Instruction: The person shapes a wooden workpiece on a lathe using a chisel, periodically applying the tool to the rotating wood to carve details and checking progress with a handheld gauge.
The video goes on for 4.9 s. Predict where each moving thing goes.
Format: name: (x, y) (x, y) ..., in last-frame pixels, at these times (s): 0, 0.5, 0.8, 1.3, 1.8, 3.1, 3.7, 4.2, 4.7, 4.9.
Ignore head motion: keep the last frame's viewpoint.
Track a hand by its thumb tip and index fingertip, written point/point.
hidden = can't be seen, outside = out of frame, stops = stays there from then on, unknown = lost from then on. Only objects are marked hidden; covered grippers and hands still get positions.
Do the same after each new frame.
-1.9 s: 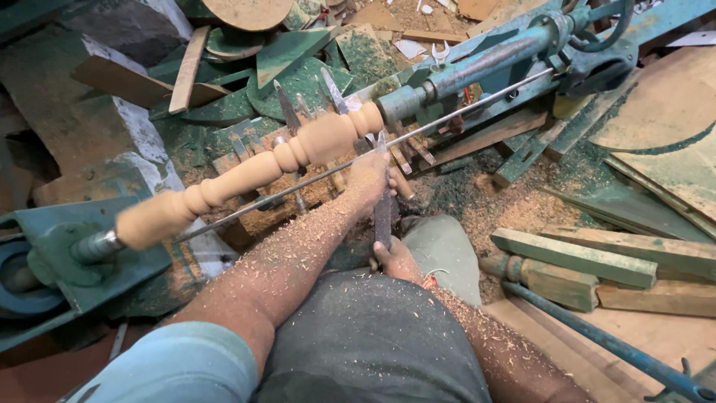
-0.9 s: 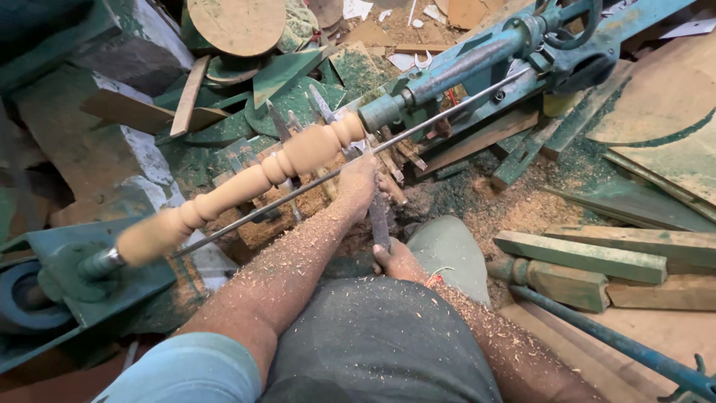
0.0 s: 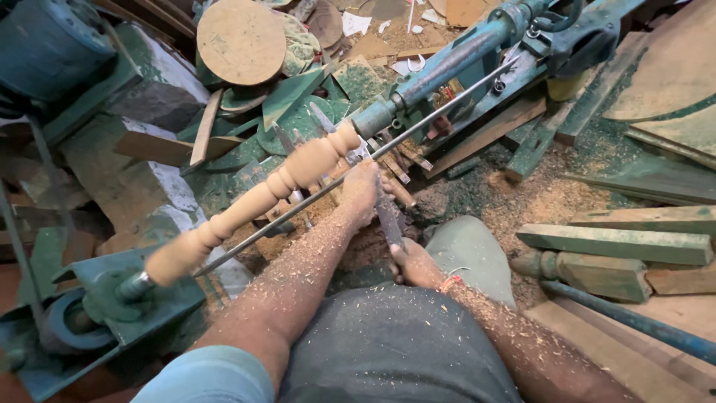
long flat pointed steel chisel: (386, 210) (390, 208) (390, 207) (392, 205) (396, 205) (380, 221) (369, 226) stops
left hand: (373, 163)/(380, 170) (374, 163)/(379, 168) (375, 162)/(381, 169) (370, 160)/(381, 168) (371, 160)/(380, 165) (374, 173)/(385, 173) (375, 169)/(383, 178) (376, 169)/(383, 173) (375, 168)/(382, 186) (374, 167)/(382, 185)
right hand: (392, 246)/(391, 254) (399, 242)/(402, 251) (400, 243)/(403, 252) (406, 237)/(409, 248) (411, 232)/(415, 246) (379, 257)/(379, 264) (361, 252)/(360, 259) stops

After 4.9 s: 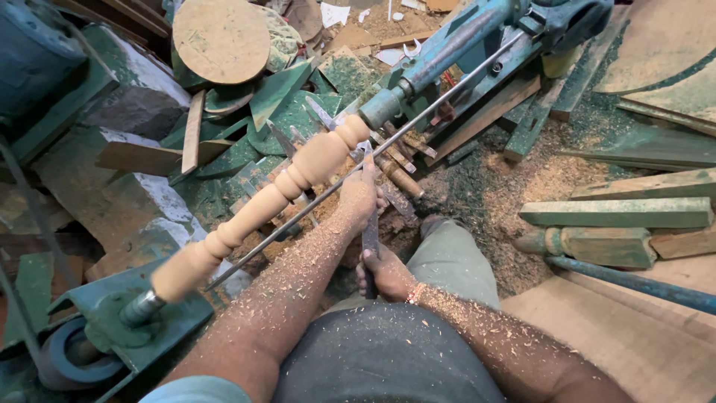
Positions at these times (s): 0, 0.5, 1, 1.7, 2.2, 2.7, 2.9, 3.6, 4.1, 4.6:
long flat pointed steel chisel: (369, 223) (367, 222) (376, 217) (377, 216) (390, 215) (355, 260) (306, 255) (302, 220) (299, 211) (304, 223)
left hand: (369, 161)/(379, 179) (370, 164)/(378, 177) (370, 162)/(379, 175) (370, 163)/(378, 172) (373, 183)/(380, 193) (294, 332)/(293, 323) (266, 354)/(266, 345) outside outside (263, 357)/(261, 348)
right hand: (363, 251)/(363, 258) (359, 250)/(361, 257) (375, 245)/(376, 254) (372, 245)/(375, 253) (403, 251)/(406, 262) (400, 277)/(410, 275) (349, 268)/(357, 270) (317, 224)/(309, 208) (323, 234)/(319, 216) (342, 243)/(342, 232)

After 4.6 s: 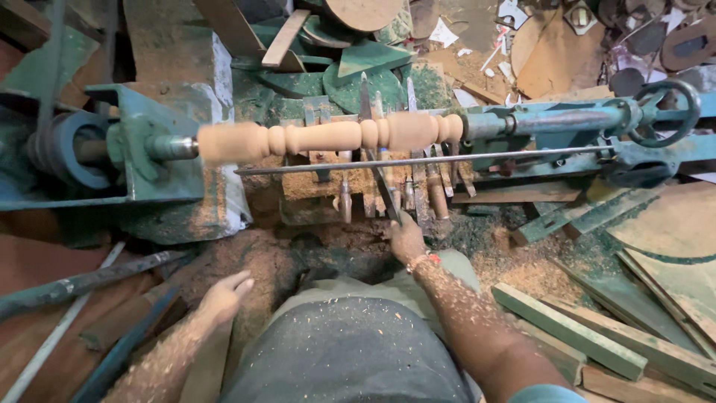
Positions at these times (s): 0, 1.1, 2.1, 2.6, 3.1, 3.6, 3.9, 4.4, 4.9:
long flat pointed steel chisel: (383, 186) (383, 170) stops
wide chisel with blue collar and wooden handle: (384, 154) (384, 154) (398, 148) (429, 167) (484, 255) (463, 211) (457, 200) (452, 192) (458, 194)
left hand: (253, 280)/(248, 271) (254, 296)/(248, 287) (226, 330)/(223, 317) (256, 294)/(253, 284) (448, 210)/(455, 224) (447, 175)/(452, 178) (448, 171)/(450, 179) (449, 169)/(448, 182) (451, 171)/(447, 191)
right hand: (395, 222)/(396, 212) (427, 198)/(428, 189) (384, 192)/(397, 182) (422, 211)/(421, 209) (448, 312)/(454, 289) (407, 246)/(416, 237) (396, 236)/(407, 225) (394, 228)/(400, 215) (404, 234)/(417, 223)

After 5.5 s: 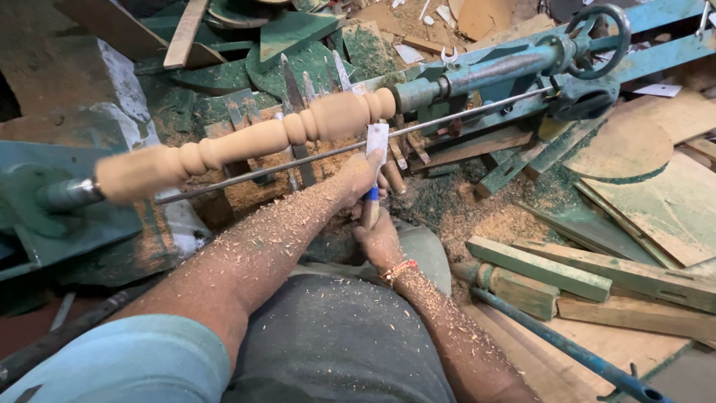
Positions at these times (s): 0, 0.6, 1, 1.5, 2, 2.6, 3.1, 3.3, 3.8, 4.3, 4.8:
wide chisel with blue collar and wooden handle: (371, 193) (361, 192) (344, 185) (349, 185) (357, 191) (371, 192) (354, 192) (355, 191) (428, 180) (445, 148) (440, 158)
left hand: (378, 149)/(383, 170) (376, 152)/(379, 165) (368, 162)/(366, 171) (368, 158)/(368, 164) (371, 153)/(375, 164) (378, 155)/(381, 180) (369, 154)/(371, 167) (366, 158)/(369, 172) (403, 152)/(409, 163) (403, 138)/(412, 145) (401, 139)/(410, 148)
right hand: (356, 229)/(370, 213) (332, 224)/(347, 210) (302, 212)/(306, 210) (315, 214)/(327, 207) (329, 224)/(341, 208) (354, 227)/(369, 207) (322, 222)/(343, 204) (322, 222)/(351, 207) (428, 210)/(434, 182) (459, 169)/(457, 139) (446, 178)/(448, 152)

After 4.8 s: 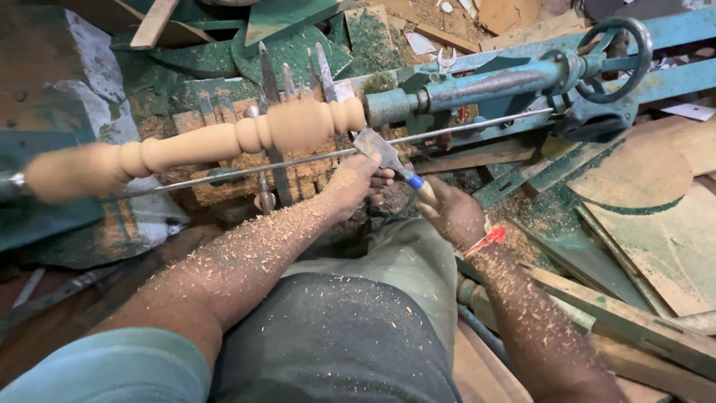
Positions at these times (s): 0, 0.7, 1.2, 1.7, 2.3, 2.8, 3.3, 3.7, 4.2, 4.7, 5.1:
wide chisel with blue collar and wooden handle: (415, 181) (387, 205) (370, 207) (396, 200) (421, 171) (406, 195) (389, 206) (375, 206) (407, 196) (421, 177) (409, 196)
left hand: (377, 156)/(387, 165) (371, 160)/(377, 178) (366, 162)/(372, 178) (378, 166)/(379, 180) (379, 157)/(387, 172) (376, 163)/(382, 178) (373, 166)/(376, 181) (371, 163)/(373, 179) (384, 166)/(384, 181) (382, 151)/(390, 170) (379, 156)/(388, 170)
right hand: (417, 205)/(424, 178) (377, 231)/(394, 208) (351, 231)/(367, 224) (383, 225)/(400, 204) (426, 196)/(429, 160) (402, 219)/(413, 194) (375, 232)/(392, 206) (355, 229)/(378, 218) (402, 225)/(415, 198) (425, 202)/(429, 170) (405, 218)/(415, 192)

